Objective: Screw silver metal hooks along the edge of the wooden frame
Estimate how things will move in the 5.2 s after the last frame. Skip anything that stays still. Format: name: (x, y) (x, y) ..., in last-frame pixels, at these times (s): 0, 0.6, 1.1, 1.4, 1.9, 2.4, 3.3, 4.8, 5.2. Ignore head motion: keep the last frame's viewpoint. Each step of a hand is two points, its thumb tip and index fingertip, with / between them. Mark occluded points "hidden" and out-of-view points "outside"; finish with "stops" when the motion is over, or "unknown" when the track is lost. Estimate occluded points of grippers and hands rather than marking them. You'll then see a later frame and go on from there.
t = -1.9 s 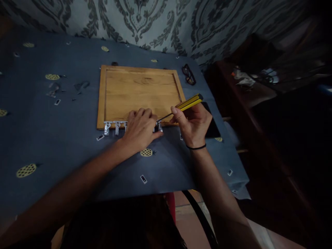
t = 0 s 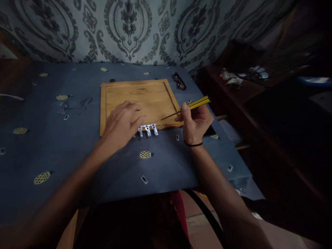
yellow and black screwdriver: (189, 107) (207, 127) (151, 169) (104, 175) (93, 175) stops
left hand: (140, 116)/(140, 112) (69, 148)/(72, 147) (60, 140)/(65, 138) (59, 126)/(65, 124) (91, 125)/(93, 121) (121, 146)/(116, 127) (121, 143)/(117, 129) (81, 119)/(85, 118) (71, 116)/(75, 114)
right hand: (182, 102)/(184, 111) (198, 125)/(199, 125) (147, 172)/(143, 167) (107, 180)/(90, 179) (99, 186)/(86, 176) (97, 186)/(85, 179) stops

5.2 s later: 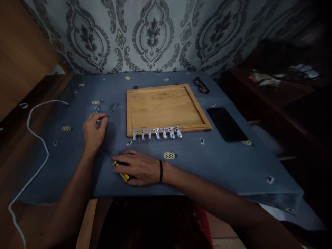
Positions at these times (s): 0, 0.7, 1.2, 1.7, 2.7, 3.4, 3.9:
yellow and black screwdriver: (120, 169) (118, 160) (120, 156) (119, 155) (131, 161) (159, 186) (194, 166)
silver metal hook: (96, 110) (96, 110) (95, 111) (95, 109) (97, 151) (150, 188) (169, 171)
left hand: (104, 118)/(106, 116) (94, 122)/(98, 116) (94, 116)/(95, 110) (95, 105)/(90, 103) (104, 155)/(101, 150) (156, 191)/(147, 187) (156, 175)/(157, 164)
right hand: (124, 180)/(112, 171) (126, 172)/(114, 165) (126, 167)/(118, 163) (126, 163)/(118, 162) (117, 173)/(123, 158) (162, 188)/(152, 188) (174, 177)/(174, 178)

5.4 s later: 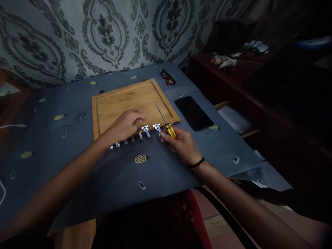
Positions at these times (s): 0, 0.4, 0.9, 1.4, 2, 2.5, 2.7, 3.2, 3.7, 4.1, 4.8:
yellow and black screwdriver: (168, 124) (162, 122) (160, 122) (159, 122) (160, 122) (165, 108) (167, 111) (166, 115) stops
right hand: (157, 133)/(162, 136) (154, 129)/(159, 135) (153, 129)/(158, 135) (151, 130)/(158, 134) (153, 130)/(158, 134) (158, 116)/(160, 122) (159, 117)/(158, 122) (158, 120)/(159, 126) (158, 123)/(157, 127) stops

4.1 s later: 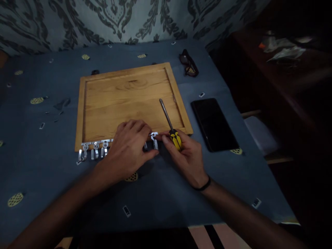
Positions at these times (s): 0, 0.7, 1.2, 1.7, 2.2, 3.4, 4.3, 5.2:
yellow and black screwdriver: (172, 129) (173, 128) (172, 128) (173, 128) (180, 125) hidden (200, 137) (199, 137)
right hand: (160, 136)/(159, 140) (161, 136)/(160, 140) (161, 136)/(159, 139) (161, 136)/(159, 140) (169, 134)/(169, 130) unknown

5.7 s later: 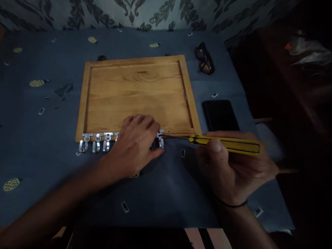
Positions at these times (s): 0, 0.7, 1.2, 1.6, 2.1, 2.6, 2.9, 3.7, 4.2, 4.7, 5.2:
yellow and black screwdriver: (213, 141) (214, 143) (214, 141) (213, 144) (217, 146) (217, 146) (214, 144) (214, 144) (214, 144) (214, 144) (220, 146)
right hand: (205, 137)/(203, 137) (206, 136)/(203, 137) (208, 134)/(205, 136) (205, 140)/(200, 137) (209, 141)/(203, 137) (209, 140)/(205, 138) (205, 139)/(202, 138) (204, 138)/(201, 138) (206, 138)/(202, 138) (206, 139)/(202, 139) (211, 141)/(205, 139)

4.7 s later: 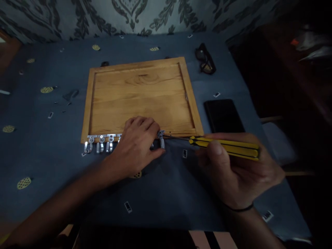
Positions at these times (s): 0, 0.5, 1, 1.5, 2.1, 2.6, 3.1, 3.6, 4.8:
right hand: (205, 138)/(202, 139) (210, 140)/(205, 139) (210, 141)/(205, 140) (209, 140)/(204, 139) (210, 139)/(205, 138) (207, 139)/(204, 137) (204, 138)/(202, 136) (203, 138)/(201, 138) (199, 143)/(198, 140)

